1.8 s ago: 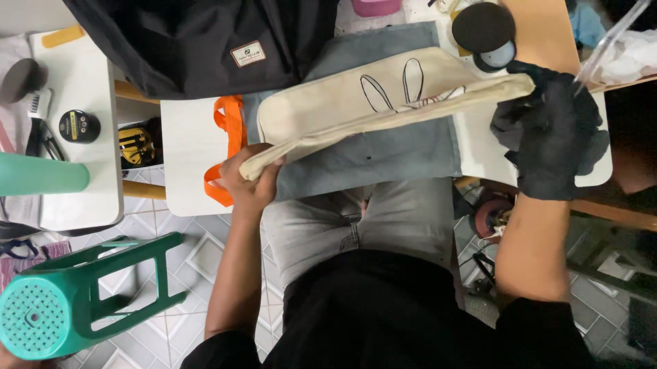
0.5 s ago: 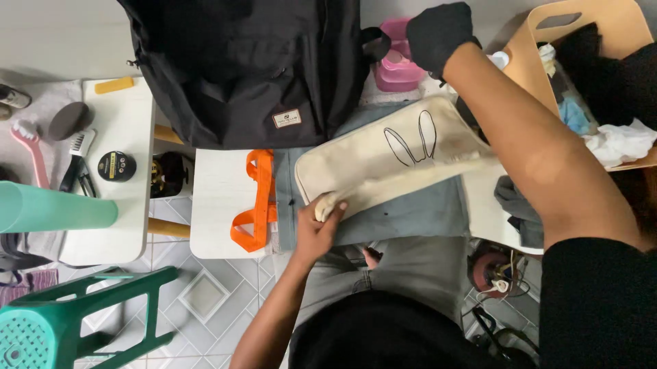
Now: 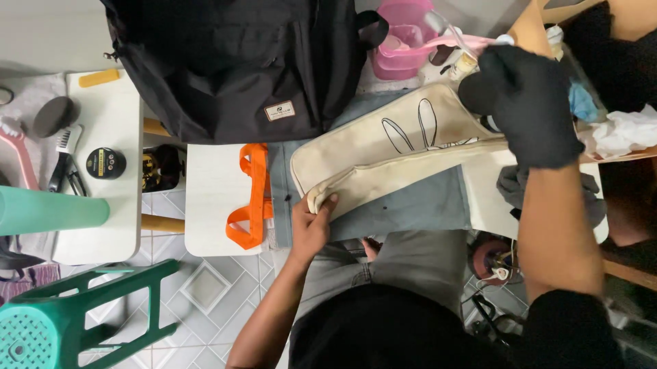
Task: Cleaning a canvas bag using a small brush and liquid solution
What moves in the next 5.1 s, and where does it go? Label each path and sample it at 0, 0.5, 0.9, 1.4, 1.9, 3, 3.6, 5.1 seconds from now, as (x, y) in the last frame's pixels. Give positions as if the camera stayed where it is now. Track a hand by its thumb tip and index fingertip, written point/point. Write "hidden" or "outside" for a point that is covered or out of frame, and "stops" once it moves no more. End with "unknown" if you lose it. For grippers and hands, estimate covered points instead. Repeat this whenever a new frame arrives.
cream canvas bag with rabbit print: (395, 151) (406, 145) (409, 146) (412, 149) (411, 149) (410, 148) (409, 147) (404, 147)
clear-handled toothbrush: (458, 39) (377, 205) (383, 204) (375, 228) (370, 234) (385, 207) (375, 208) (416, 168)
left hand: (333, 198)/(333, 203) (357, 210)/(356, 198) (358, 210)/(358, 200) (358, 214)/(362, 198) (358, 215)/(362, 198) (354, 211)/(355, 196) (351, 209)/(352, 199) (343, 196)/(340, 211)
right hand: (489, 54)/(475, 68) (399, 227)/(394, 208) (412, 234)/(404, 209) (411, 250)/(393, 225) (406, 256)/(389, 230) (413, 233)/(407, 210) (402, 230)/(394, 208) (439, 193)/(434, 178)

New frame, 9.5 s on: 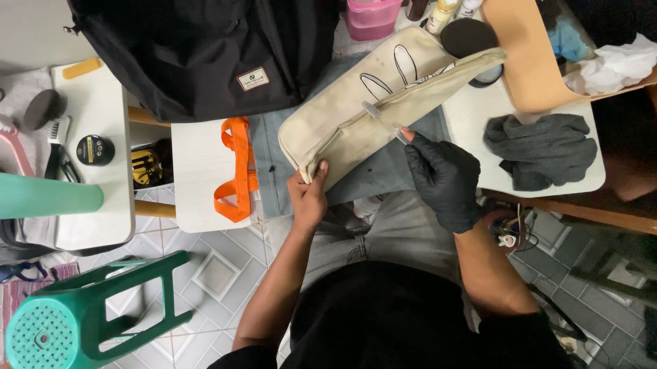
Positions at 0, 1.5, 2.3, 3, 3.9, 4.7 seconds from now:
clear-handled toothbrush: (388, 122) (388, 123) (408, 113) (445, 108) hidden outside
left hand: (325, 164)/(326, 172) (325, 165)/(325, 175) (327, 162)/(326, 176) (335, 171)/(329, 185) (333, 168)/(337, 163) (334, 173)/(331, 154)
right hand: (414, 148)/(404, 130) (415, 149)/(405, 131) (429, 138)/(426, 119) (463, 132)/(458, 114) outside outside

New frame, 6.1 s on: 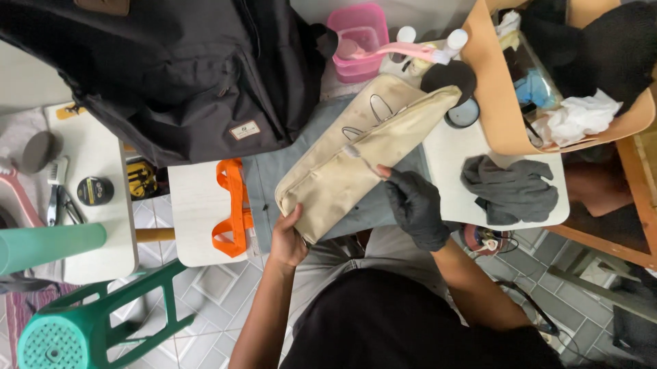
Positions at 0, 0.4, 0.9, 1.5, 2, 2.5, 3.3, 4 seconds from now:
clear-handled toothbrush: (366, 163) (345, 181) (348, 174) (351, 166) (357, 156) (342, 172) (323, 194) (319, 198)
left hand: (300, 201)/(305, 189) (299, 205)/(306, 188) (295, 203)/(310, 185) (297, 204)/(310, 187) (300, 205)/(309, 186) (299, 203)/(310, 184) (306, 222)/(309, 191) (311, 224)/(309, 191)
right hand: (389, 184)/(382, 170) (367, 200)/(360, 184) (366, 197)/(364, 183) (366, 189)/(367, 182) (364, 176)/(366, 163) (386, 25)/(396, 22) (340, 215)/(338, 204) (339, 215)/(332, 201)

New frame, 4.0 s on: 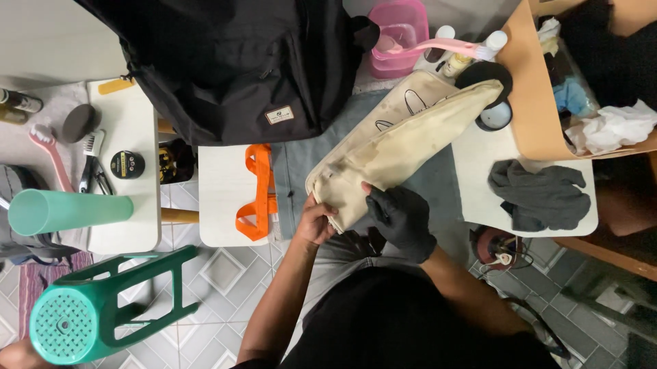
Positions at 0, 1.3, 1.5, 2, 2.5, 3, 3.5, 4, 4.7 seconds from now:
cream canvas bag with rabbit print: (398, 146) (393, 147) (393, 147) (396, 135) (397, 135) (392, 136) (398, 136) stops
clear-handled toothbrush: (351, 183) (353, 195) (348, 195) (345, 167) (336, 161) (342, 148) (333, 169) (338, 151) (342, 160)
left hand: (334, 213)/(334, 181) (329, 213)/(330, 181) (334, 213)/(336, 174) (316, 180)/(325, 151) (313, 175)/(322, 151) (313, 180)/(324, 149) (325, 178)/(335, 136) (328, 183)/(338, 133) (320, 184)/(339, 129)
right hand: (369, 202)/(363, 187) (371, 213)/(372, 206) (365, 213)/(366, 207) (366, 183)/(362, 174) (354, 170)/(350, 167) (364, 159)/(360, 154) (357, 175)/(354, 172) (361, 158)/(354, 151) (359, 169)/(353, 161)

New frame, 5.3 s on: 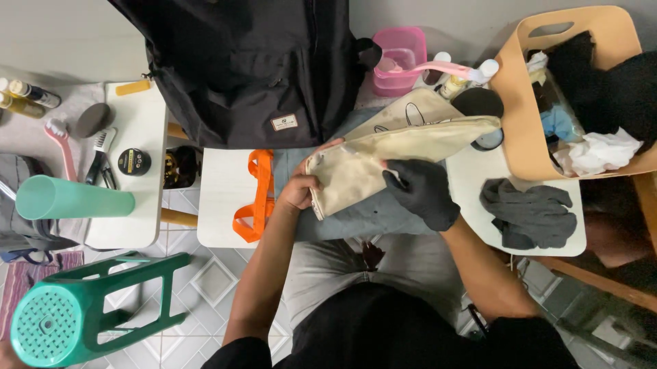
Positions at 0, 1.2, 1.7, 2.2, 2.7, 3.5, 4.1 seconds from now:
cream canvas bag with rabbit print: (395, 147) (382, 155) stops
clear-handled toothbrush: (368, 159) (429, 69) (409, 147) (412, 143) (422, 142) (415, 151) (441, 142)
left hand: (317, 189)/(337, 141) (324, 177)/(337, 143) (320, 177)/(339, 135) (317, 173)/(332, 142) (317, 174)/(334, 147) (312, 183)/(331, 140) (311, 187)/(331, 138)
right hand: (385, 174)/(385, 163) (451, 81)/(452, 73) (418, 167)/(421, 159) (418, 163)/(420, 154) (427, 159)/(431, 153) (418, 163)/(420, 156) (450, 157)/(451, 152)

